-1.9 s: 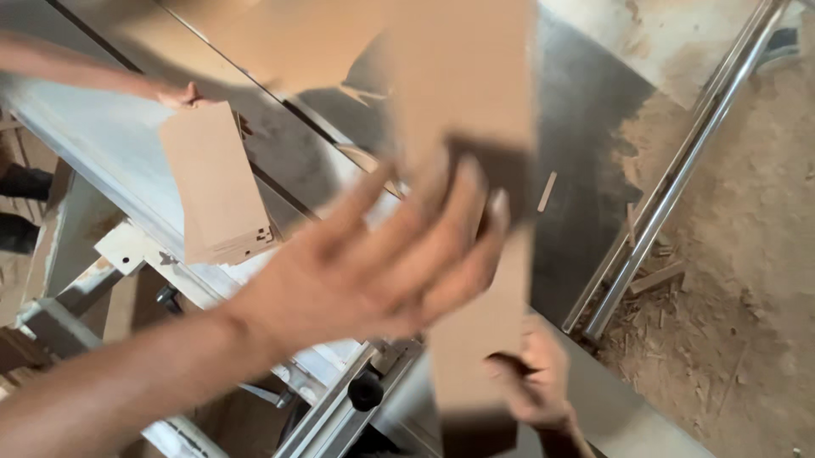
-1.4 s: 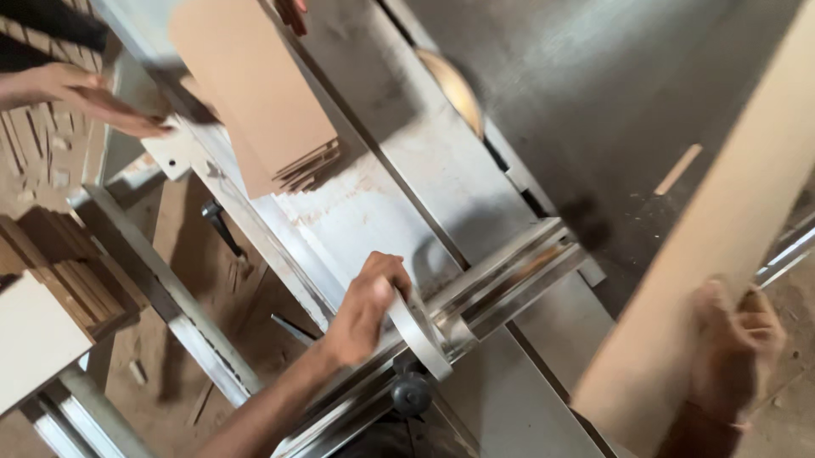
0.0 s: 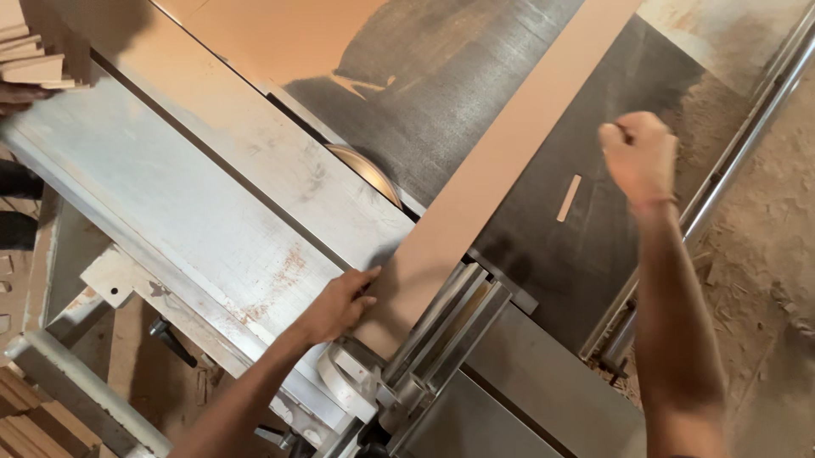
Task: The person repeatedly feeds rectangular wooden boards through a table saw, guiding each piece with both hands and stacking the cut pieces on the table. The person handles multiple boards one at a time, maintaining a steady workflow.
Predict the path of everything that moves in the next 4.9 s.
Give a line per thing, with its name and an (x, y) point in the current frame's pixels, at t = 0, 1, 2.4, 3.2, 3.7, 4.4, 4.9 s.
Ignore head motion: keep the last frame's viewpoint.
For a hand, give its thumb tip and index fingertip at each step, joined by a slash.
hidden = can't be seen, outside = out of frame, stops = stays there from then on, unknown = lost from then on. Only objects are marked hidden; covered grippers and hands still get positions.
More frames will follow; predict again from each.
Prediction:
long brown MDF board: (509, 153) (506, 148) (604, 84) (498, 135) (492, 153) (491, 153) (544, 110)
small rectangular MDF piece: hidden hidden (395, 296) (208, 221) stops
sliding saw table with aluminium fence: (255, 210) (245, 208) (223, 236) (248, 229) (252, 219) (222, 205) (215, 219)
left hand: (373, 300)/(377, 269) (361, 306)/(367, 282) (362, 312)/(362, 287) (353, 262)/(362, 244) (341, 304)/(351, 286) (337, 309)/(340, 302) (345, 311)/(346, 297)
right hand: (610, 130)/(613, 136) (513, 169)/(529, 123) (565, 159)/(604, 154) (523, 192)/(519, 201) (504, 163)/(526, 125) (496, 171)/(514, 129) (528, 168)/(540, 130)

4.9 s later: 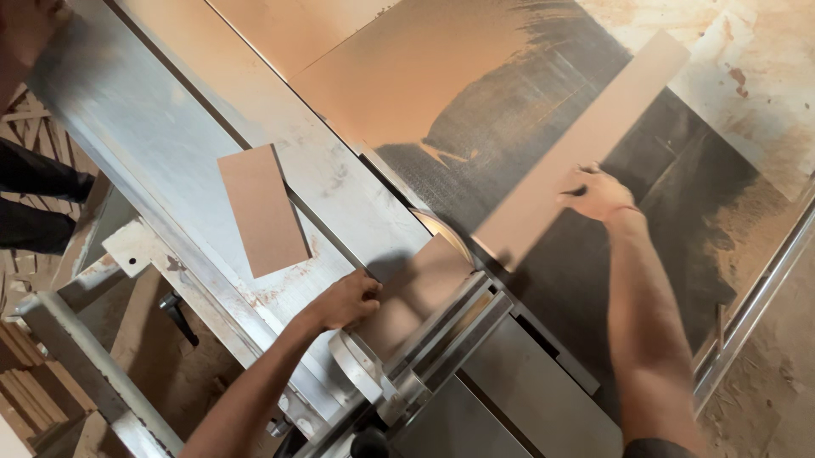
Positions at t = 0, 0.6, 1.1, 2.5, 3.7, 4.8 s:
long brown MDF board: (579, 150) (626, 181) (594, 195) (503, 214) (602, 214) (468, 230)
small rectangular MDF piece: (414, 295) (384, 246) (258, 203) (261, 203) (261, 203) hidden
small rectangular MDF piece: hidden hidden hidden hidden (396, 253) (260, 198)
sliding saw table with aluminium fence: (280, 197) (283, 216) (283, 216) (285, 195) (294, 207) (294, 207)
left hand: (375, 302)/(376, 290) (338, 282)/(336, 256) (269, 227)/(258, 213) (373, 307)/(381, 281) (348, 267)/(349, 237) (385, 286)/(391, 261)
right hand: (558, 199)/(573, 168) (600, 219)/(616, 219) (605, 227)/(597, 237) (521, 214)/(537, 177) (585, 238)/(626, 219) (549, 185)/(569, 187)

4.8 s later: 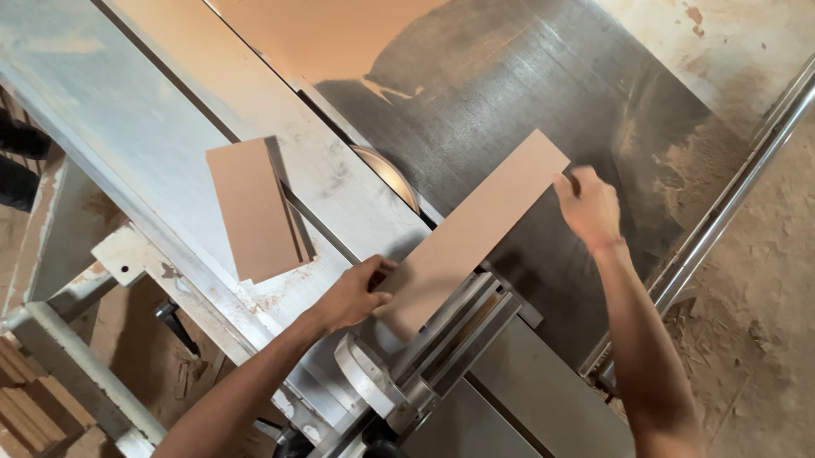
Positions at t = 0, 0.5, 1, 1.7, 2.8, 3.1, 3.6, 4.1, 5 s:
long brown MDF board: (474, 232) (457, 248) (458, 247) (536, 211) (594, 262) (531, 202) (435, 272) (430, 284) (420, 315)
small rectangular MDF piece: hidden hidden hidden (413, 293) (257, 208) (242, 212) stops
sliding saw table with aluminium fence: (287, 216) (290, 212) (274, 208) (268, 207) (284, 215) (284, 215) (284, 215) (293, 213) (268, 221)
left hand: (392, 299)/(395, 270) (383, 321)/(372, 307) (377, 326)/(362, 322) (380, 318)/(372, 306) (236, 234)/(220, 220) (286, 253)/(287, 245) (396, 288)/(391, 261) (394, 310)/(373, 306) (386, 315)/(375, 308)
right hand: (555, 179)/(574, 179) (524, 210)/(532, 171) (516, 209)/(525, 169) (557, 219)/(576, 170) (634, 200)/(647, 216) (586, 183)/(591, 169) (523, 238)/(520, 229) (468, 353)/(460, 345) (402, 352)/(422, 347)

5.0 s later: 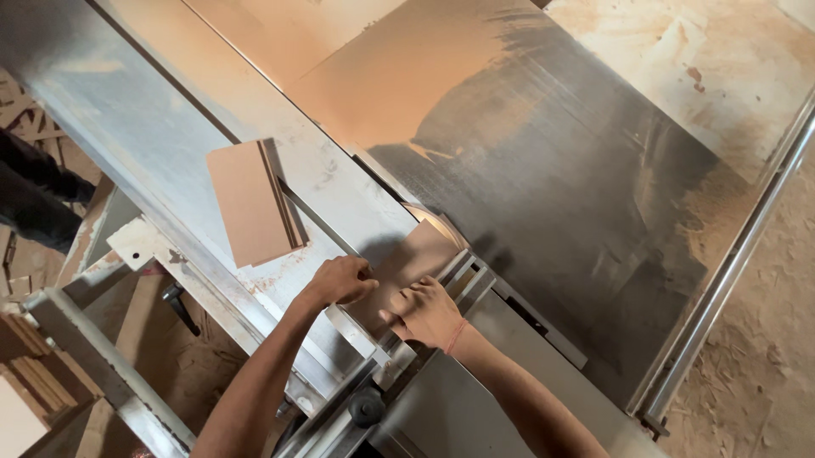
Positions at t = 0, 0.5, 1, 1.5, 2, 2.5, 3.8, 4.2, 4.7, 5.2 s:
long brown MDF board: (401, 274) (391, 277) (267, 196) (243, 213) stops
long brown MDF board: outside outside outside outside outside (174, 455) (348, 359) (348, 358) (250, 298) (375, 288)
metal flip stop: (355, 335) (355, 335) (355, 335) (355, 335) (385, 335) (332, 354) (366, 337) stops
sliding saw table with aluminium fence: (267, 178) (260, 188) (268, 226) (252, 242) (252, 242) (252, 242) (275, 186) (269, 188) (278, 205) (278, 205)
left hand: (374, 285)/(365, 280) (373, 288)/(369, 278) (258, 223)/(251, 211) (198, 271)/(167, 258) (111, 446)/(63, 401) (282, 356)/(256, 320) (267, 402)/(269, 378) (271, 391)/(261, 389) (63, 363)/(52, 361) (292, 99)/(245, 21)
right hand: (385, 313)/(405, 311) (396, 313)/(402, 313) (404, 319)/(404, 316) (443, 281)/(451, 272) (414, 316)/(429, 289) (362, 409)/(361, 349) (383, 301)/(394, 293) (384, 301)/(392, 299) (349, 305)/(353, 263) (466, 412)/(476, 355)

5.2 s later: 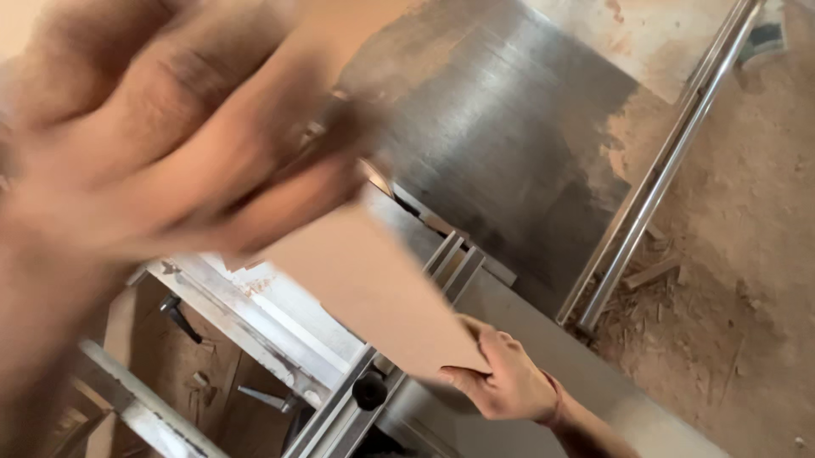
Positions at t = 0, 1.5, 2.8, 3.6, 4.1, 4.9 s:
long brown MDF board: (350, 274) (460, 118) (454, 107) (515, 69) (484, 59) (433, 102)
small rectangular MDF piece: hidden hidden hidden (381, 225) (211, 188) (247, 190)
sliding saw table with aluminium fence: (306, 299) (306, 299) (239, 157) (245, 172) (255, 184) (255, 184)
left hand: (186, 54)/outside (348, 258)/(344, 246) (341, 248)/(343, 240) (344, 230)/(346, 215) (222, 212)/(194, 196) (337, 238)/(336, 221)
right hand: (441, 371)/(447, 315) (580, 182)/(605, 182) (463, 143)/(474, 108) (511, 123)/(543, 118) (510, 121)/(504, 124) (475, 117)/(485, 95)

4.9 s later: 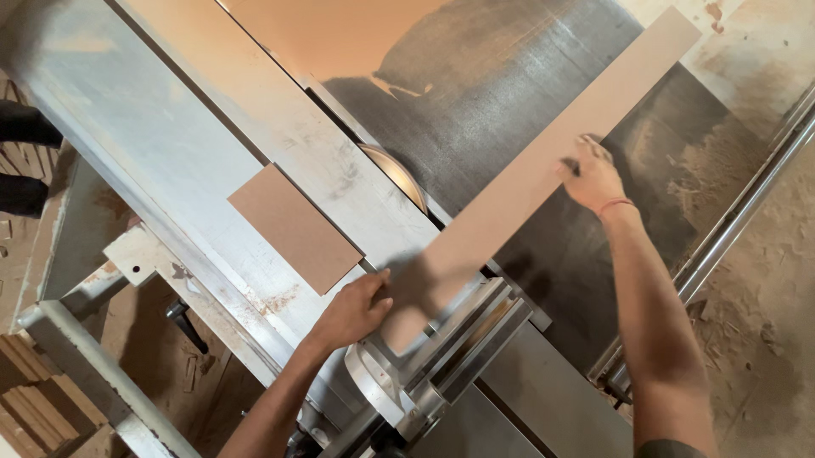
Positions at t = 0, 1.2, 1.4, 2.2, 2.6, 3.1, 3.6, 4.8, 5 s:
long brown MDF board: (535, 178) (535, 177) (566, 153) (619, 150) (617, 153) (628, 180) (551, 199) (510, 209) (510, 214)
small rectangular MDF piece: hidden hidden (425, 301) (415, 296) (425, 299) (233, 204) (222, 196) stops
sliding saw table with aluminium fence: (299, 223) (286, 215) (280, 215) (284, 232) (284, 232) (284, 232) (284, 232) (290, 222) (284, 214)
left hand: (385, 304)/(384, 276) (379, 312)/(385, 298) (379, 313)/(385, 300) (337, 272)/(330, 262) (402, 315)/(390, 301) (214, 236)/(200, 219) (382, 267)/(395, 267) (382, 316)/(390, 288) (383, 317)/(390, 291)
right hand: (558, 166)/(574, 140) (542, 187)/(560, 148) (543, 185)/(563, 147) (591, 207)/(607, 169) (569, 173)/(622, 170) (643, 168)/(643, 179) (557, 219)/(548, 224) (536, 200)/(561, 156) (533, 198)/(559, 152)

